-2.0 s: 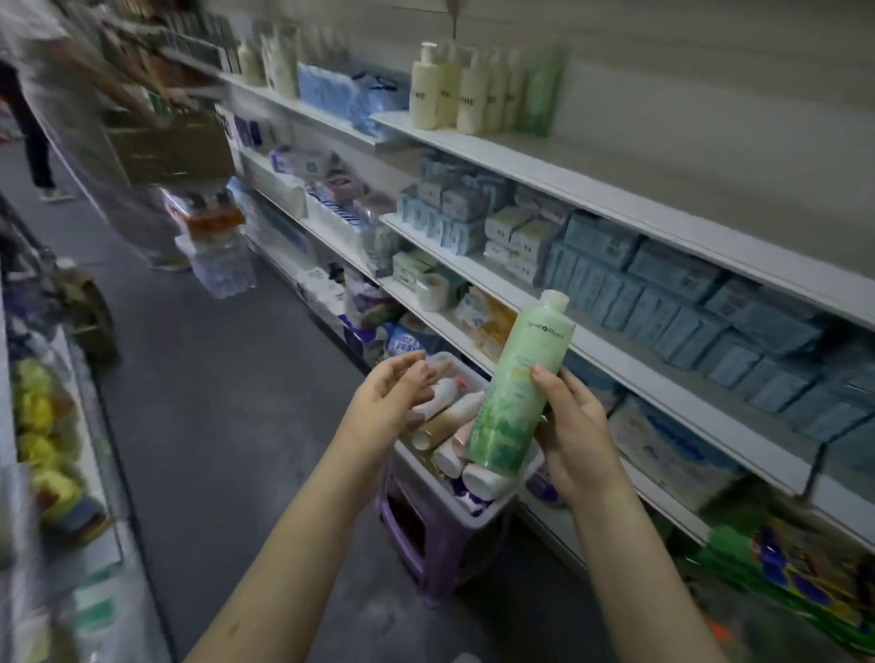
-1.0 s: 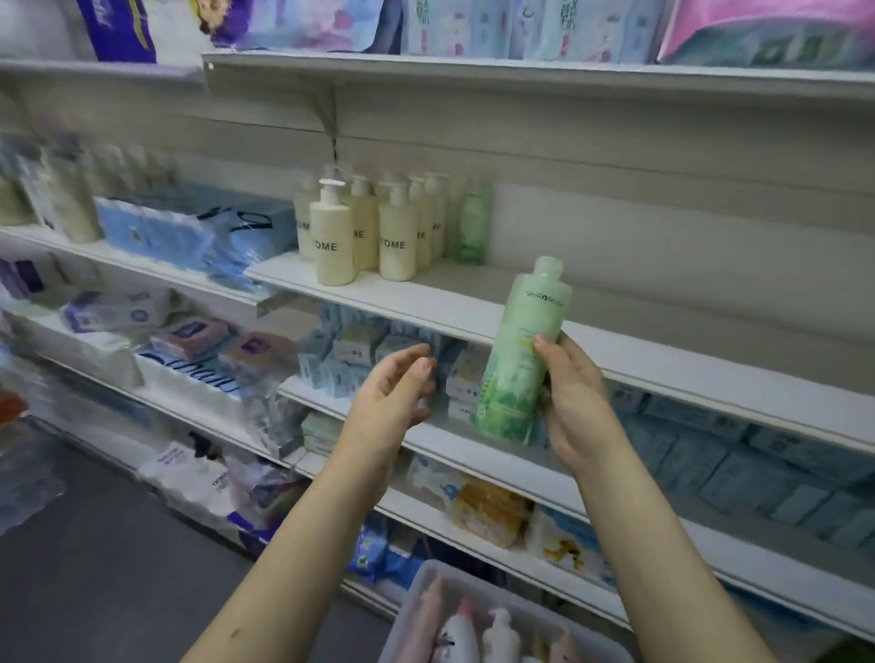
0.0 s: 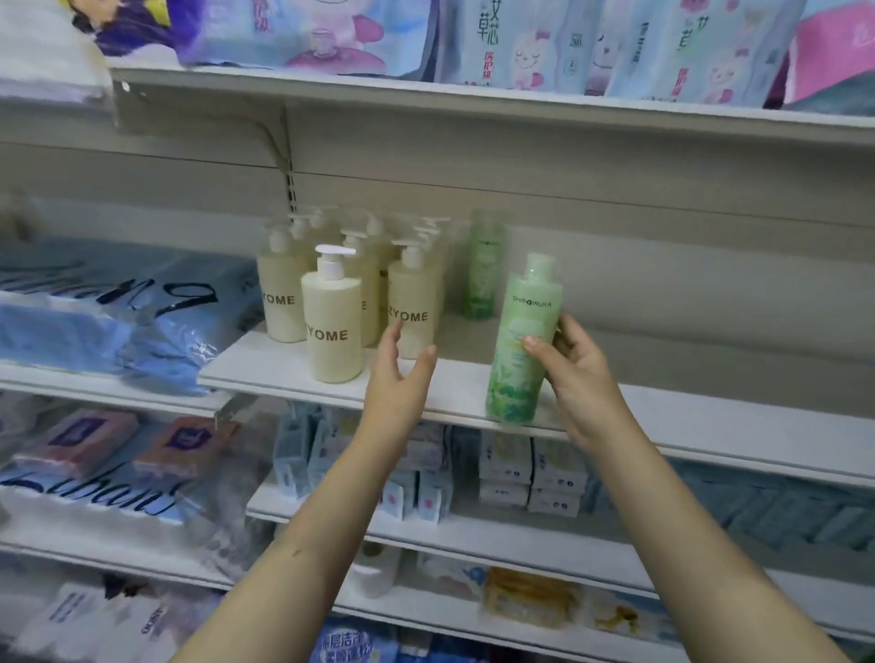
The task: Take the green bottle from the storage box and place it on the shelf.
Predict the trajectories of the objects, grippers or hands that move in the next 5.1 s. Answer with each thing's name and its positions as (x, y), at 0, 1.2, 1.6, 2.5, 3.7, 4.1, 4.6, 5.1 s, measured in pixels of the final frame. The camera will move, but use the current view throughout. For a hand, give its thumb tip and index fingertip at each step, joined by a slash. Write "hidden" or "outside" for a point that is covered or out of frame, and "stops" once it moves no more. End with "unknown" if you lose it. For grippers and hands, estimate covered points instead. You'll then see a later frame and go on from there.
green bottle: (524, 342) (482, 285) (483, 275) (486, 281) stops
left hand: (431, 341)/(400, 310) (418, 316)/(400, 316) (417, 317)/(400, 315) (448, 343)/(416, 328) unknown
right hand: (524, 343)/(533, 308) (466, 308)/(487, 284) (472, 303)/(486, 279) (549, 354)/(561, 334) unknown

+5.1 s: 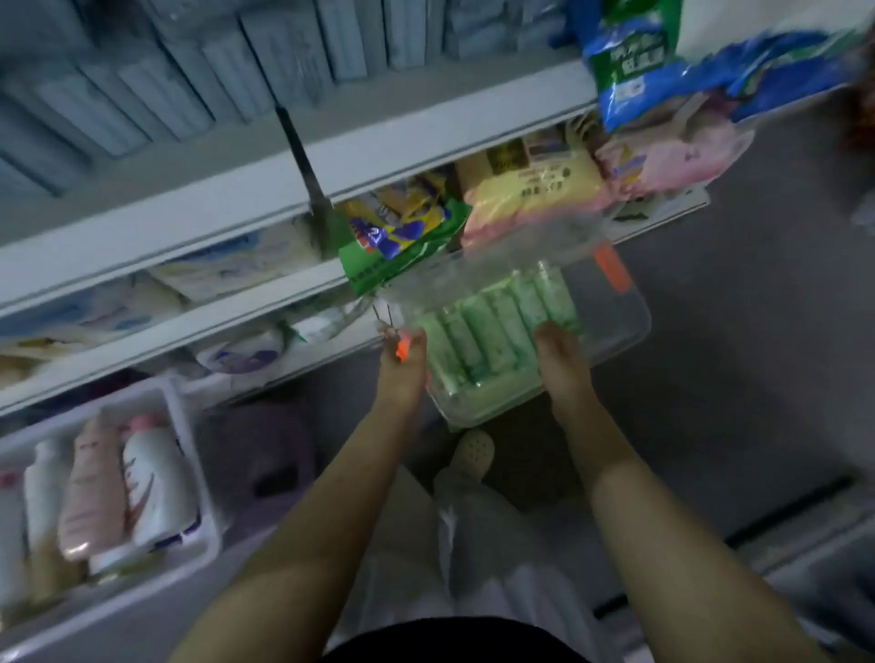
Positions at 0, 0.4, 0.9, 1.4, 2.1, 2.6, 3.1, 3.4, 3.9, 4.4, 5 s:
green bottle: (503, 325) (503, 325) (503, 325) (484, 323) (492, 320) (526, 350) outside hidden hidden hidden hidden
left hand: (425, 327)/(426, 346) (410, 318)/(389, 347) (409, 334)/(409, 341) (408, 335)/(409, 342) (412, 330)/(410, 342) (522, 344)/(510, 348) outside unknown
right hand: (535, 331)/(530, 331) (501, 319)/(508, 311) (478, 327)/(502, 319) (484, 332)/(504, 332) (493, 337)/(515, 332) (558, 406)/(567, 352) outside/(292, 626) unknown

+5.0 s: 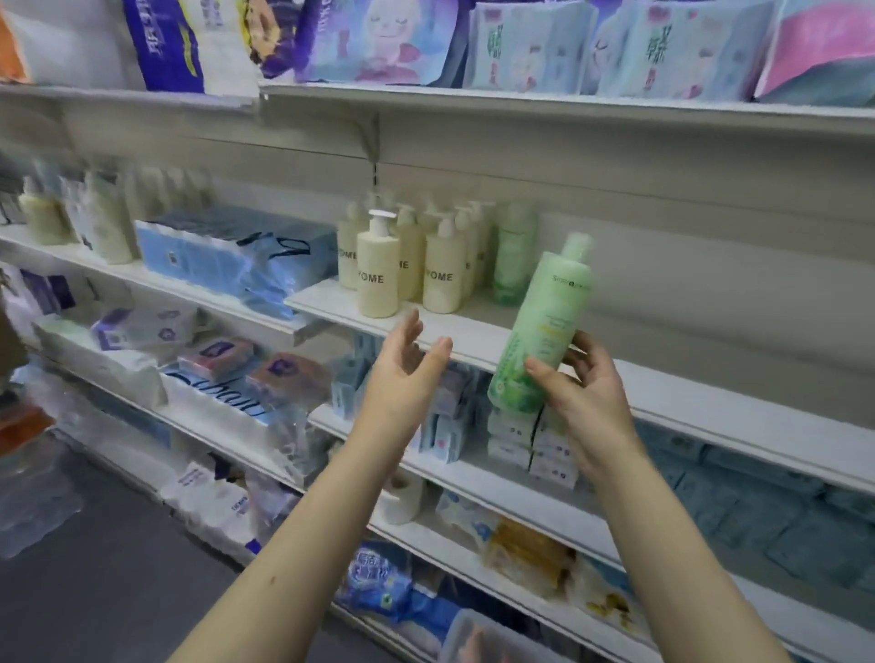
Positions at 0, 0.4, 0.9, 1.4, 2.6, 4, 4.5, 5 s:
green bottle: (541, 325) (503, 279) (492, 274) (501, 266) stops
left hand: (444, 337)/(415, 305) (449, 279)/(423, 256) (444, 281)/(418, 264) (445, 284)/(420, 268) (499, 379)/(517, 358) unknown
right hand: (528, 361)/(560, 328) (488, 302)/(521, 280) (482, 304)/(501, 282) (484, 294)/(511, 278) (594, 430)/(627, 403) unknown

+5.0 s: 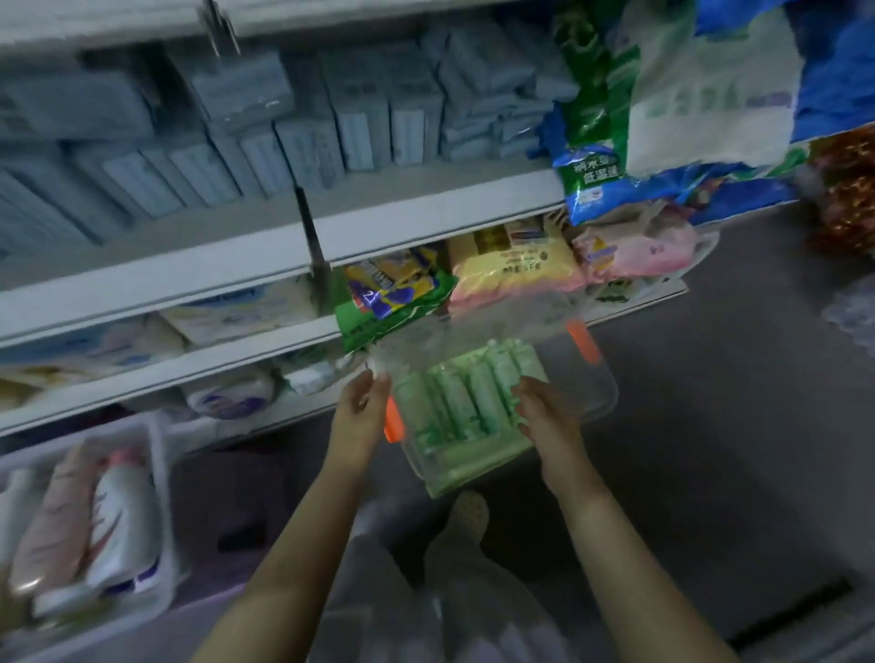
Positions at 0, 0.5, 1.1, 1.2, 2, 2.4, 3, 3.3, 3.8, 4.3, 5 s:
green bottle: (417, 407) (417, 407) (417, 407) (417, 407) (419, 409) (426, 398) (433, 354) (184, 468) hidden hidden hidden
left hand: (387, 378)/(382, 376) (383, 390)/(375, 409) (387, 396)/(391, 409) (386, 398)/(390, 407) (386, 396)/(390, 406) (385, 392)/(385, 405) (433, 420)/(421, 393) (211, 534)/(218, 479) unknown
right hand: (519, 386)/(517, 381) (454, 389)/(453, 389) (417, 399)/(427, 394) (414, 402)/(427, 396) (416, 412)/(424, 410) (434, 398)/(425, 402) (443, 362)/(426, 344) (190, 459)/(203, 430) unknown

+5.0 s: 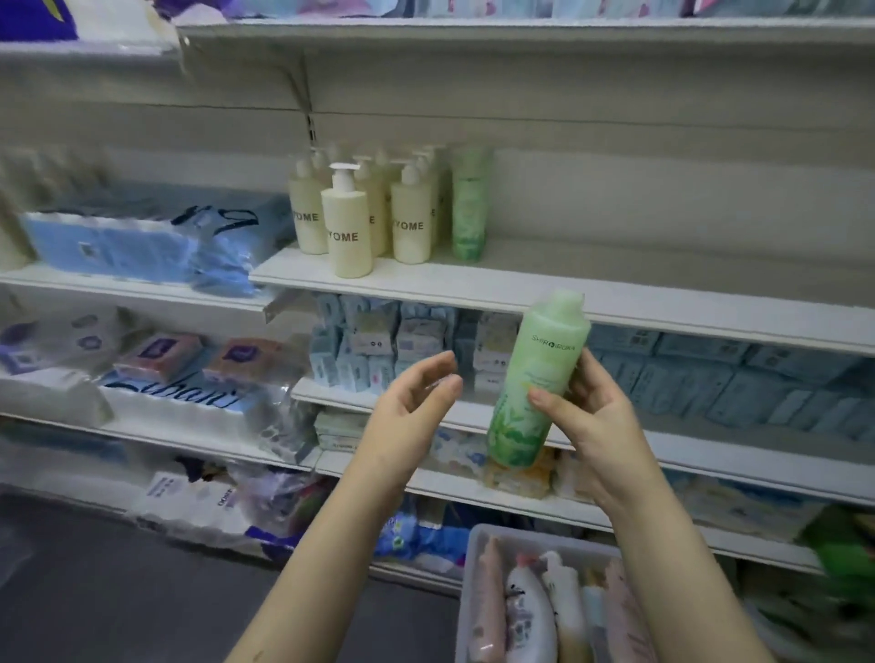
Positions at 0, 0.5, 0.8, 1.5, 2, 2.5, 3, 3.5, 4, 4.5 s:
green bottle: (537, 383) (554, 283) (539, 244) (522, 209) (521, 195) (522, 194) (522, 194) (522, 194) hidden hidden
left hand: (454, 378)/(456, 351) (468, 288)/(456, 263) (472, 250)/(450, 228) (476, 229)/(454, 209) (477, 226)/(450, 210) (478, 226)/(449, 211) (482, 241)/(443, 220) outside/(862, 401) outside outside
right hand: (529, 399)/(543, 339) (549, 301)/(571, 249) (535, 253)/(554, 210) (509, 210)/(524, 189) (514, 198)/(523, 178) (518, 200)/(538, 192) (572, 230)/(585, 228) outside unknown

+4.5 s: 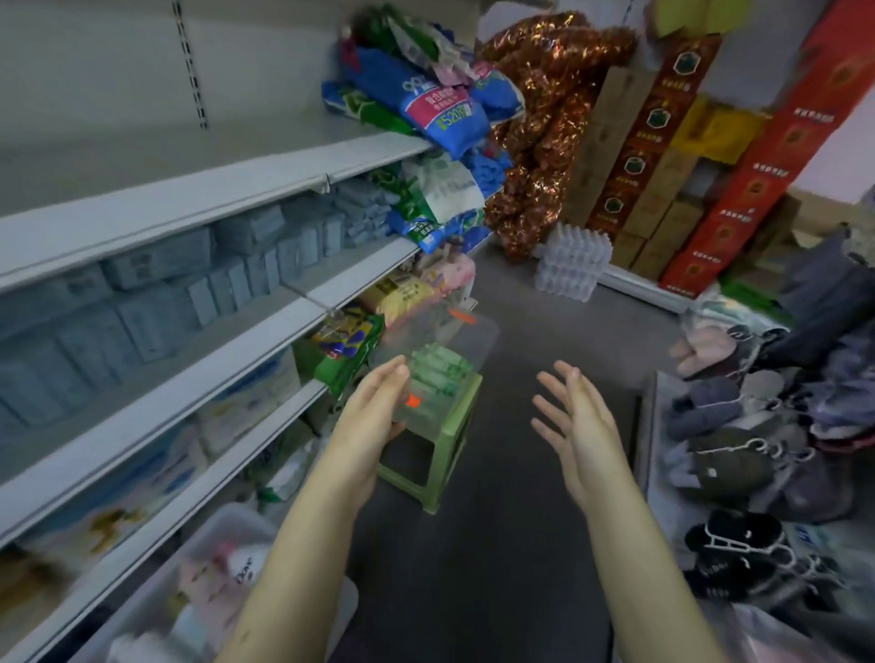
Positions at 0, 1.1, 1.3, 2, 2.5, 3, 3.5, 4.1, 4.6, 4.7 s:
green bottle: hidden (449, 357) (449, 357) (449, 357) (449, 357) (444, 365) (445, 361) (456, 343) (512, 495) (517, 537)
left hand: (402, 367)/(412, 357) (434, 327)/(439, 331) (418, 335)/(427, 338) (407, 373)/(421, 392) (407, 387)/(414, 404) (406, 388)/(411, 403) (407, 390)/(421, 395) (427, 392)/(423, 397) (519, 507)/(499, 525) (524, 555)/(505, 597)
right hand: (570, 373)/(554, 361) (511, 300)/(504, 305) (486, 301)/(483, 306) (458, 324)/(460, 327) (444, 348)/(452, 359) (442, 359)/(445, 363) (445, 364)/(447, 367) (460, 338)/(452, 347) (524, 494)/(506, 511) (527, 527)/(512, 554)

